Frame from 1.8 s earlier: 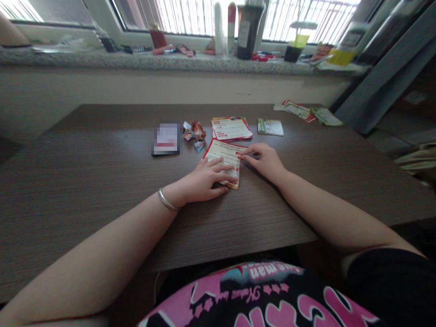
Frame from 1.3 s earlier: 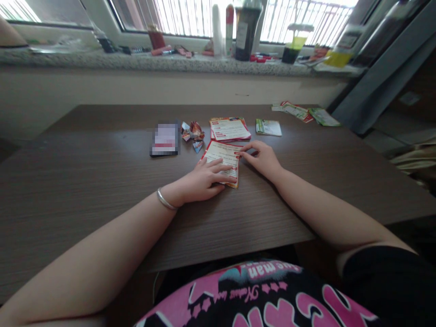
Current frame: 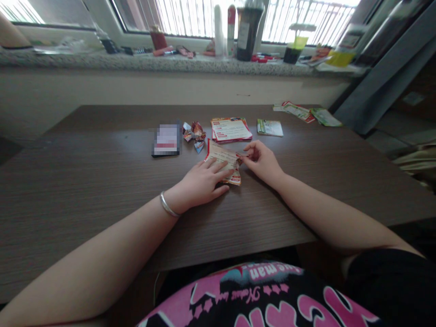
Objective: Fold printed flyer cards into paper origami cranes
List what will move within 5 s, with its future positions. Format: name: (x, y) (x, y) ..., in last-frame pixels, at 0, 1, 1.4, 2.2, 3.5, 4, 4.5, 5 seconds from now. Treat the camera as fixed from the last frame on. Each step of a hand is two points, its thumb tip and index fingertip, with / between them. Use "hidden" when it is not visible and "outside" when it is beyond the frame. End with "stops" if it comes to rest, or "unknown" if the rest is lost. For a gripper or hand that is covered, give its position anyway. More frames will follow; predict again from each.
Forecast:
left hand: (229, 188)/(236, 171) (228, 195)/(237, 178) (229, 195)/(237, 179) (229, 195)/(238, 178) (232, 181)/(227, 143) (227, 171)/(224, 146) (227, 168)/(225, 162) (227, 167)/(225, 162)
right hand: (240, 158)/(244, 152) (241, 169)/(237, 160) (240, 168)/(237, 161) (238, 165)/(240, 162) (238, 167)/(237, 167) (240, 164)/(235, 162) (236, 169)/(231, 162) (240, 165)/(237, 163)

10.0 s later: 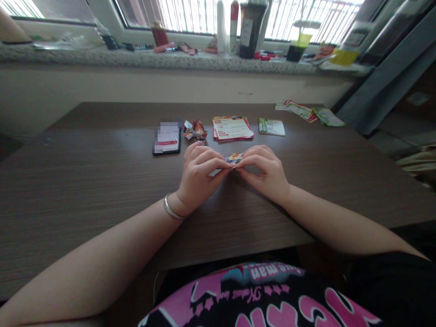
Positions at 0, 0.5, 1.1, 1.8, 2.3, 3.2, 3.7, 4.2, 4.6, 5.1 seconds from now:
printed flyer sheet with red border: (232, 161) (233, 163) (231, 163) (231, 164) (228, 159) (225, 159) (226, 157) (230, 160) (229, 168) (228, 170)
left hand: (232, 168)/(230, 169) (232, 170)/(231, 174) (233, 173)/(229, 177) (233, 174)/(230, 176) (223, 162)/(221, 158) (222, 164)/(219, 148) (215, 159)/(219, 152) (219, 159)/(224, 153) (220, 163)/(216, 161) (219, 163)/(218, 158)
right hand: (238, 168)/(237, 169) (238, 170)/(238, 172) (240, 167)/(239, 170) (241, 166)/(241, 168) (243, 163)/(242, 165) (241, 166)/(242, 166) (244, 163)/(241, 153) (246, 156)/(249, 148) (245, 159)/(247, 149) (243, 165)/(245, 155)

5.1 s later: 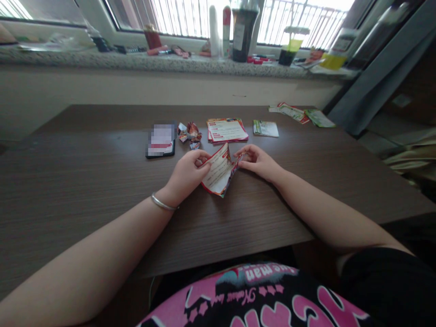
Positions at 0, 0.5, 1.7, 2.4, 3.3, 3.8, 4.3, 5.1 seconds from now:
printed flyer sheet with red border: (221, 171) (214, 171) (223, 168) (223, 167) (224, 167) (222, 163) (219, 158) (222, 152)
left hand: (211, 164)/(211, 160) (203, 162)/(206, 159) (214, 188)/(219, 163) (217, 177)/(216, 166) (216, 174)/(213, 165) (212, 168)/(207, 158) (208, 156)/(206, 151) (214, 160)/(200, 137)
right hand: (236, 165)/(238, 156) (232, 171)/(233, 166) (237, 164)/(239, 164) (236, 165)/(240, 165) (238, 170)/(234, 161) (237, 169)/(235, 164) (233, 164)/(232, 163) (235, 159)/(242, 162)

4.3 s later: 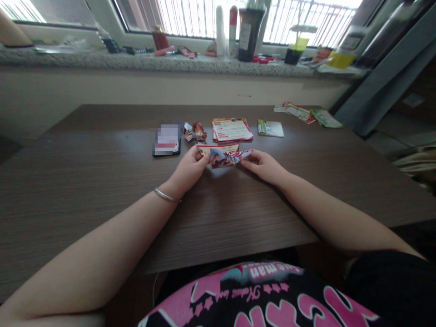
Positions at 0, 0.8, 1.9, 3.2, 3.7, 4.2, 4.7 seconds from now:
printed flyer sheet with red border: (225, 156) (229, 150) (229, 154) (228, 154) (228, 156) (228, 154) (222, 147)
left hand: (214, 154)/(213, 149) (221, 158)/(206, 136) (220, 157)/(214, 145) (220, 159)/(218, 163) (226, 164)/(225, 164) (230, 166)/(227, 161) (227, 156)/(223, 154)
right hand: (239, 163)/(238, 162) (242, 158)/(248, 161) (239, 165)/(238, 164) (239, 158)/(247, 158) (235, 160)/(238, 160) (231, 162)/(236, 160) (225, 154)/(231, 154)

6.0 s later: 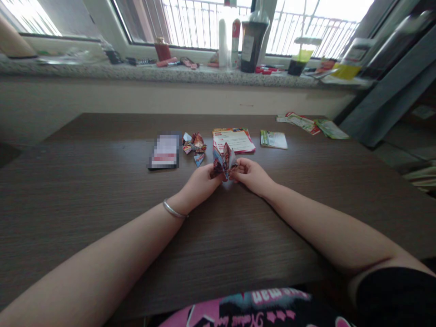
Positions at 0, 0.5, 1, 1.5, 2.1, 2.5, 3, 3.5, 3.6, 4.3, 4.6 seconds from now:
printed flyer sheet with red border: (225, 163) (226, 163) (227, 168) (228, 168) (229, 173) (227, 176) (231, 180) (230, 181) (230, 181) (229, 177) (229, 176)
left hand: (226, 176)/(227, 176) (228, 177)/(229, 178) (224, 168)/(221, 168) (228, 169)/(223, 168) (229, 170)/(226, 170) (227, 169)/(226, 170) (228, 178)/(229, 177) (228, 177)/(227, 178) (228, 177)/(228, 178) (231, 183)/(230, 176) (232, 180)/(230, 174)

